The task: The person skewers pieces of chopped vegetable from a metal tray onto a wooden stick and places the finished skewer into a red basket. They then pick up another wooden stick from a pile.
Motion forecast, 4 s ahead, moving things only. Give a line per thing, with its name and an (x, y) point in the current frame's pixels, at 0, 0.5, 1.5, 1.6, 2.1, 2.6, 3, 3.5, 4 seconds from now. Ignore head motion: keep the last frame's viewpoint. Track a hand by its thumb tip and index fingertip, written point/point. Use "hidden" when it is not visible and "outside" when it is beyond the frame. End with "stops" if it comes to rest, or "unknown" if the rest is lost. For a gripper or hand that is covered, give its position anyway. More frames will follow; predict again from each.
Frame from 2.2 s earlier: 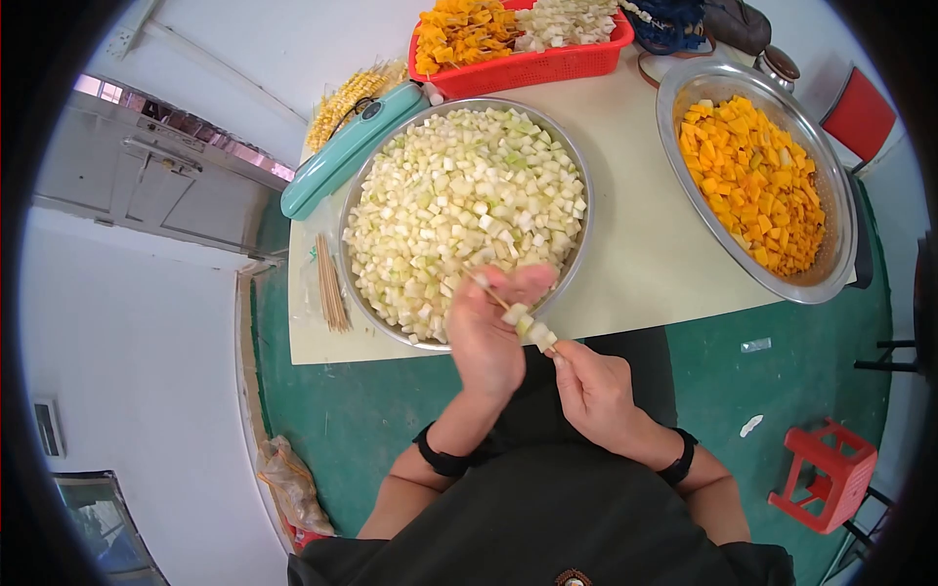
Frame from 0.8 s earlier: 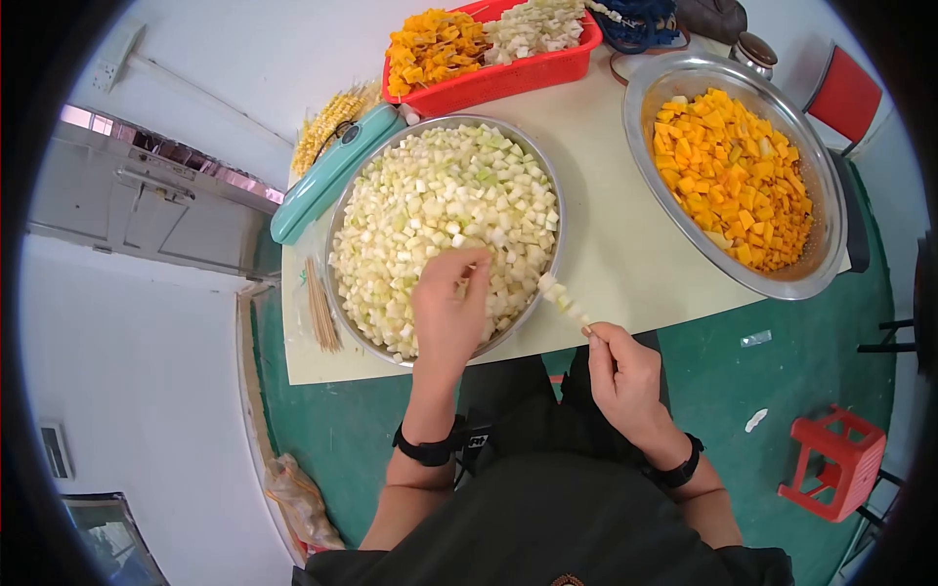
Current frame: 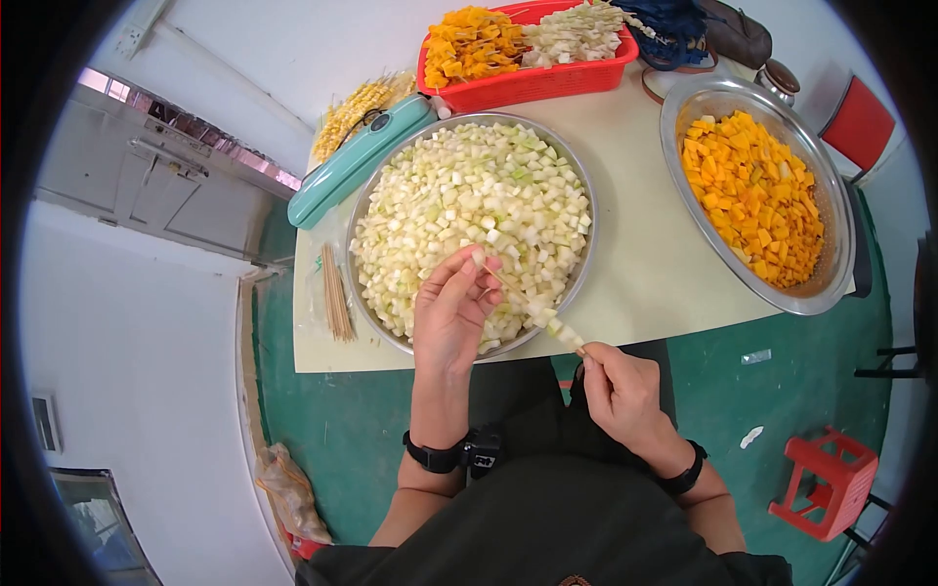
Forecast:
pale vegetable cube: (479, 258) (475, 264) (479, 271) (480, 270) (483, 273) (491, 273) (481, 273) (480, 274) (528, 290)
left hand: (464, 263)/(474, 243) (455, 260)/(475, 249) (464, 267)/(481, 256) (465, 266)/(479, 257) (463, 265)/(475, 261) (474, 276)/(483, 267) (459, 273)/(465, 275) (476, 282)/(469, 279) (513, 300)/(510, 298)

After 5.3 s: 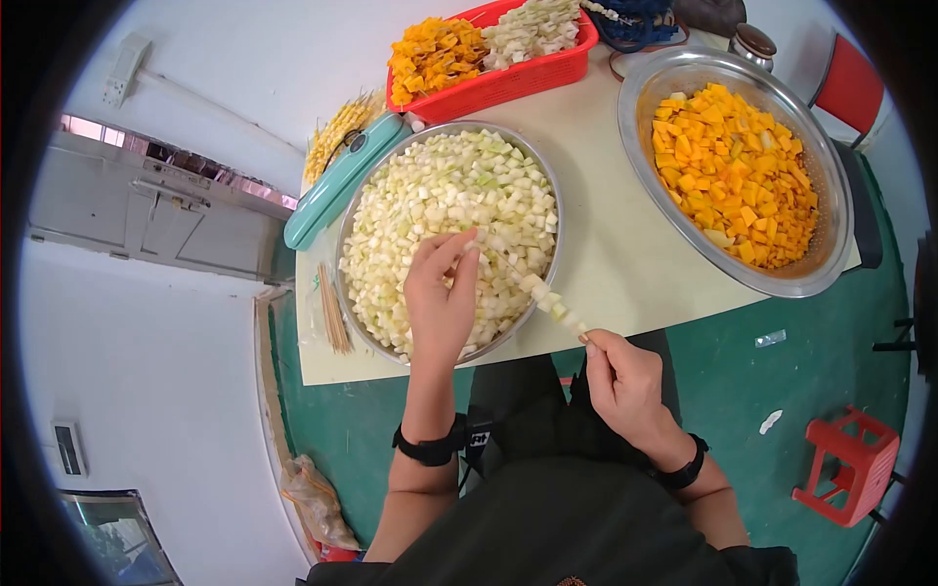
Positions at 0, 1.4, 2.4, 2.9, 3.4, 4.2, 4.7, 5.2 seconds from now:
wooden skewer with pale vegetable cubes: (545, 297) (503, 322) (507, 325) (514, 323) (537, 304) (564, 287) (529, 309) (542, 306)
pale vegetable cube: (479, 239) (445, 274) (460, 277) hidden hidden hidden hidden hidden
left hand: (475, 252)/(474, 231) (433, 280)/(441, 263) (448, 287)/(449, 269) (455, 291)/(463, 273) (498, 298)/(503, 273) (502, 259)/(494, 242) (468, 278)/(465, 265) (468, 285)/(467, 266)
right hand: (592, 345)/(590, 337) (550, 362)/(543, 356) (551, 364)/(544, 359) (552, 364)/(548, 358) (570, 348)/(569, 341) (600, 333)/(601, 328) (571, 351)/(571, 345) (582, 348)/(581, 342)

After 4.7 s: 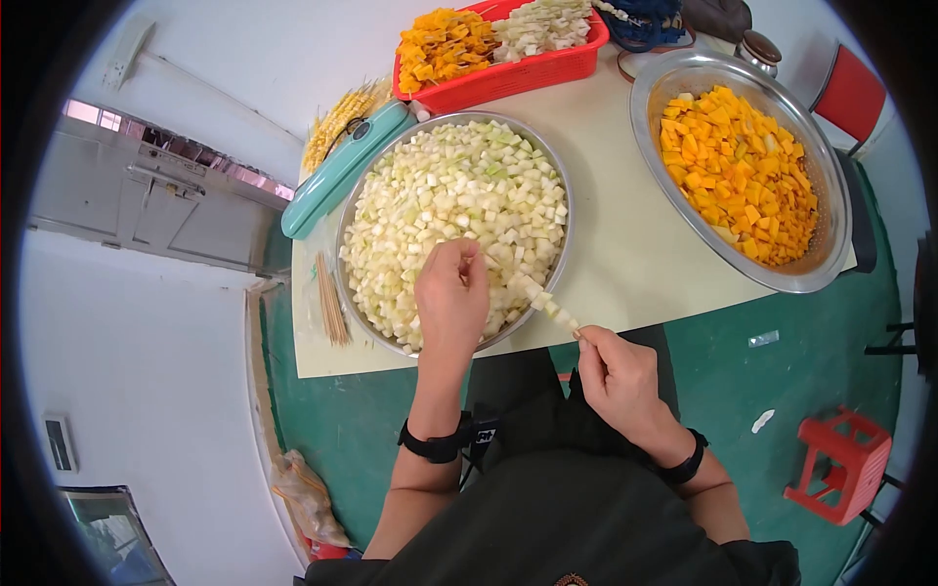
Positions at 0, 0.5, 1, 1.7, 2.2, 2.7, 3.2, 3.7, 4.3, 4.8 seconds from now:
wooden skewer with pale vegetable cubes: (541, 299) (553, 296) (533, 312) (529, 316) (530, 316) (528, 316) stops
left hand: (477, 267)/(474, 254) (478, 274)/(477, 255) (464, 271)/(458, 245) (448, 264)/(459, 247) (441, 264)/(456, 249) (447, 265)/(461, 251) (448, 266)/(462, 253) (437, 262)/(458, 259) stops

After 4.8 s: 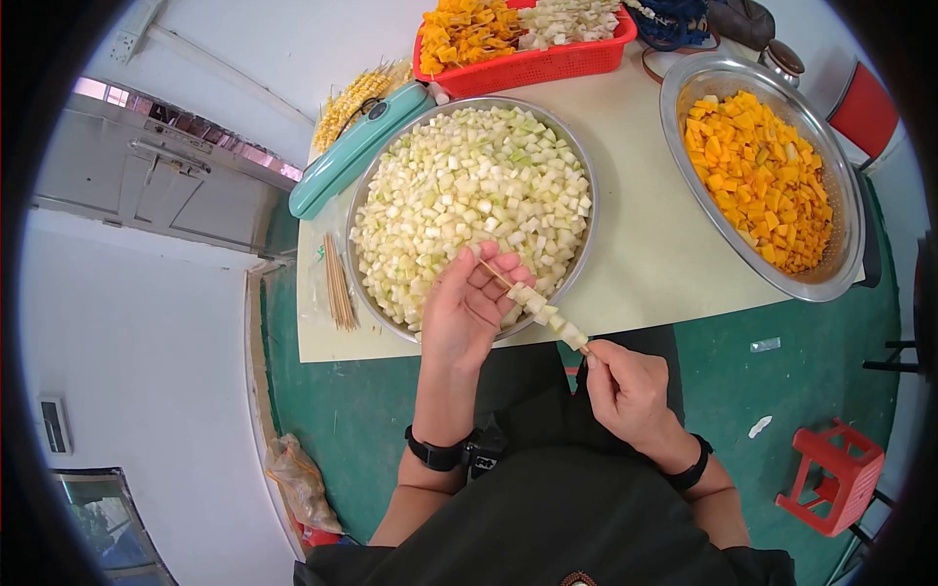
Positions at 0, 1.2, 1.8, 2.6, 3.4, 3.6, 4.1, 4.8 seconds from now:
wooden skewer with pale vegetable cubes: (545, 312) (544, 312) (548, 315) (552, 317) (608, 263) (606, 264) (619, 265) (552, 299)
pale vegetable cube: (475, 252) (477, 259) (483, 258) (498, 266) hidden hidden hidden hidden
left hand: (457, 251)/(489, 249) (461, 251)/(495, 256) (465, 251)/(499, 261) (486, 262)/(517, 275) (478, 244)/(477, 215) (500, 231)/(514, 201) (519, 227)/(522, 208) (476, 246)/(488, 228)
right hand: (592, 356)/(589, 346) (592, 356)/(588, 345) (597, 356)/(592, 348) (598, 361)/(593, 353) (647, 323)/(642, 314) (648, 323)/(643, 314) (658, 319)/(655, 312) (600, 344)/(597, 336)

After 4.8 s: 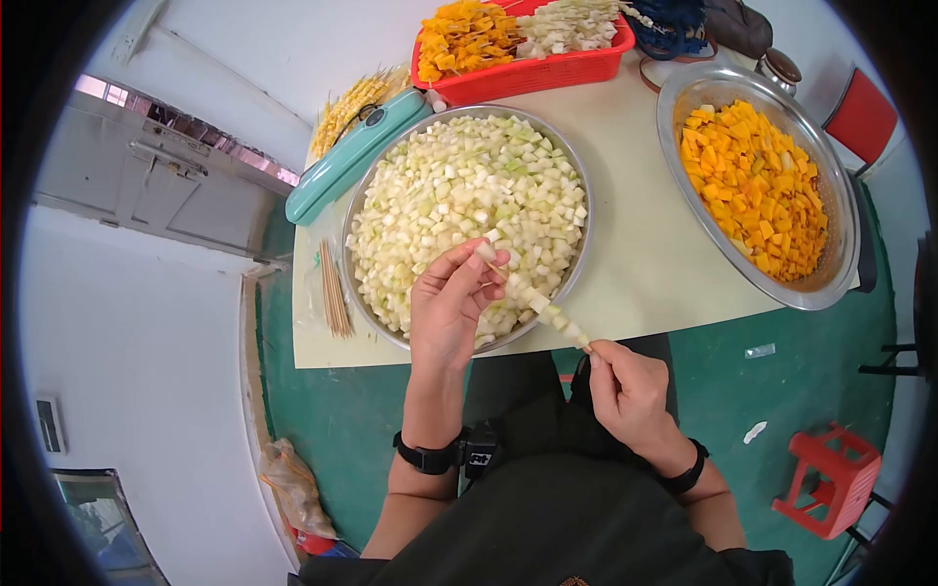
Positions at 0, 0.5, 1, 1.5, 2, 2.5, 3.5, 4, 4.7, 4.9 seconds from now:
wooden skewer with pale vegetable cubes: (547, 309) (543, 311) (545, 312) (544, 315) (542, 314) (577, 287) (607, 271) (588, 280) (545, 304) (546, 304)
pale vegetable cube: (485, 252) (480, 258) (481, 259) (490, 265) (500, 272) hidden hidden hidden hidden hidden
pale vegetable cube: hidden hidden hidden hidden hidden hidden hidden (504, 231) (485, 257) (487, 257)
left hand: (472, 256)/(484, 238) (461, 256)/(474, 244) (463, 258)/(467, 250) (478, 268)/(479, 259) (489, 278)/(491, 270) (465, 257)/(470, 244) (560, 256)/(558, 245) (496, 242)/(494, 222) (471, 262)/(479, 238) (473, 261)/(481, 239)
right hand: (595, 353)/(591, 346) (593, 357)/(589, 349) (595, 359)/(589, 350) (594, 361)/(589, 356) (588, 363)/(584, 355) (623, 336)/(618, 334) (648, 323)/(645, 320) (633, 335)/(629, 332) (599, 349)/(596, 346) (602, 350)/(596, 347)

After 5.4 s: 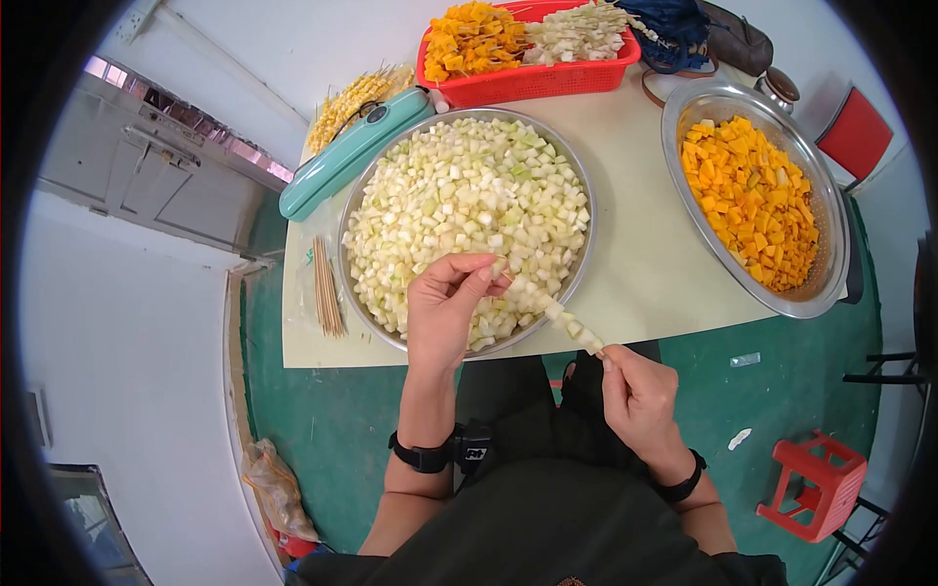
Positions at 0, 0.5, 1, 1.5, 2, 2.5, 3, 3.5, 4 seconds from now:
wooden skewer with pale vegetable cubes: (554, 311) (554, 314) (553, 313) (555, 310) (562, 290) (677, 243) (675, 61) outside (542, 1)
pale vegetable cube: (498, 268) (504, 274) (514, 281) (520, 281) hidden hidden hidden hidden hidden
left hand: (484, 269)/(491, 256) (490, 277)/(497, 265) (496, 279)/(504, 267) (499, 283)/(510, 266) (484, 291)/(475, 248) (431, 308)/(425, 277) (360, 314)/(347, 291) (336, 337)/(325, 317) (322, 324)/(311, 304)
right hand: (611, 356)/(605, 352) (609, 358)/(605, 354) (603, 358)/(601, 357) (603, 354)/(599, 350) (617, 341)/(612, 333) (713, 311)/(709, 303) (760, 121)/(758, 111) outside outside

